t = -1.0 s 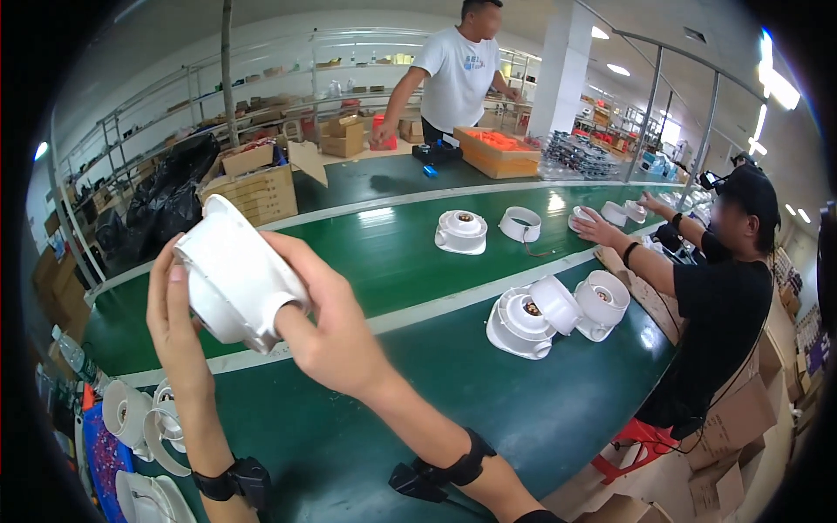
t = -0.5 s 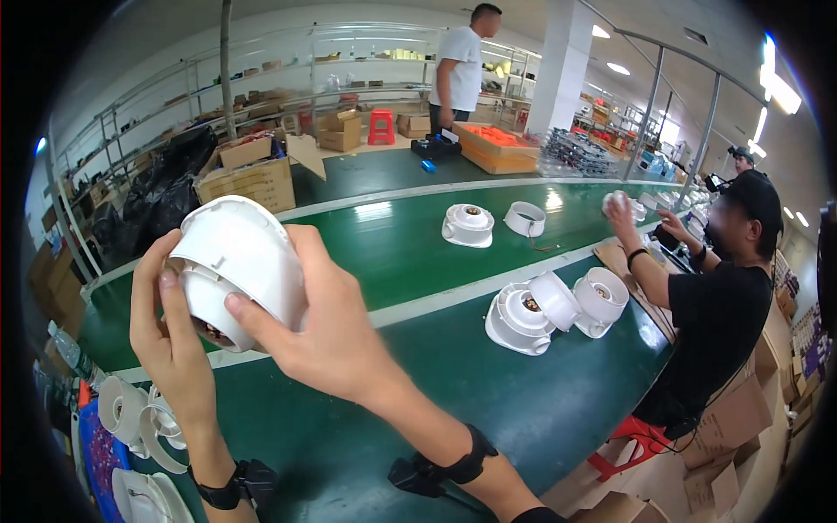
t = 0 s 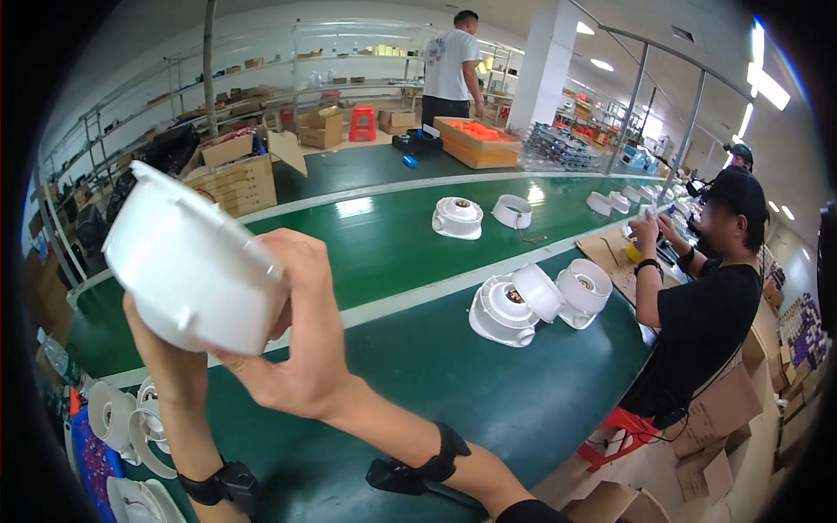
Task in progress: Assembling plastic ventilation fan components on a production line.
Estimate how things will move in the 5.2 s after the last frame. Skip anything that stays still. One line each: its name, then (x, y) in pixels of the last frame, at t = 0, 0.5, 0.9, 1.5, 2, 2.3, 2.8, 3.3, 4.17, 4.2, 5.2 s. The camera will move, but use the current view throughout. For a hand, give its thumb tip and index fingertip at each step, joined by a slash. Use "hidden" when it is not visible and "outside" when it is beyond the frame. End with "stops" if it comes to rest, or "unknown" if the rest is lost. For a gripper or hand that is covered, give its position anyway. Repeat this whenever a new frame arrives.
white plastic fan housing with motor: (194, 264) (200, 233) (218, 227) (228, 284) (238, 266) (238, 253) (267, 263) (306, 273) (220, 270) stops
left hand: (140, 291)/(153, 263) (190, 283)/(135, 196) (169, 253)/(157, 215) (190, 302)/(157, 241) (153, 267)/(149, 238) (154, 263)/(143, 228) (144, 285)/(148, 282) (154, 292)/(162, 290) (240, 309)/(242, 304) (245, 313)/(243, 307) (231, 297)/(217, 314)
right hand: (209, 335)/(257, 236) (248, 307)/(302, 202) (296, 228)/(303, 202) (293, 250)/(265, 250) (308, 215)/(294, 245) (314, 214)/(291, 250) (305, 248)/(288, 270) (323, 261)/(315, 270) (251, 345)/(234, 297) (251, 350)/(235, 299) (252, 330)/(239, 317)

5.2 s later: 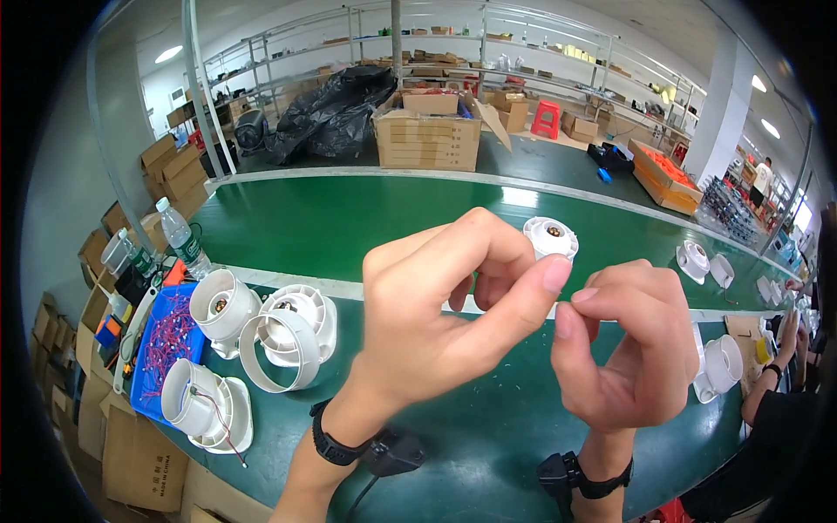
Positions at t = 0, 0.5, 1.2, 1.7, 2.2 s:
left hand: (552, 264)/(522, 274) (559, 269)/(530, 281) (561, 280)/(533, 282) (559, 282)/(532, 285) (556, 287)/(534, 296)
right hand: (549, 304)/(581, 292) (559, 297)/(583, 286) (570, 295)/(589, 291) stops

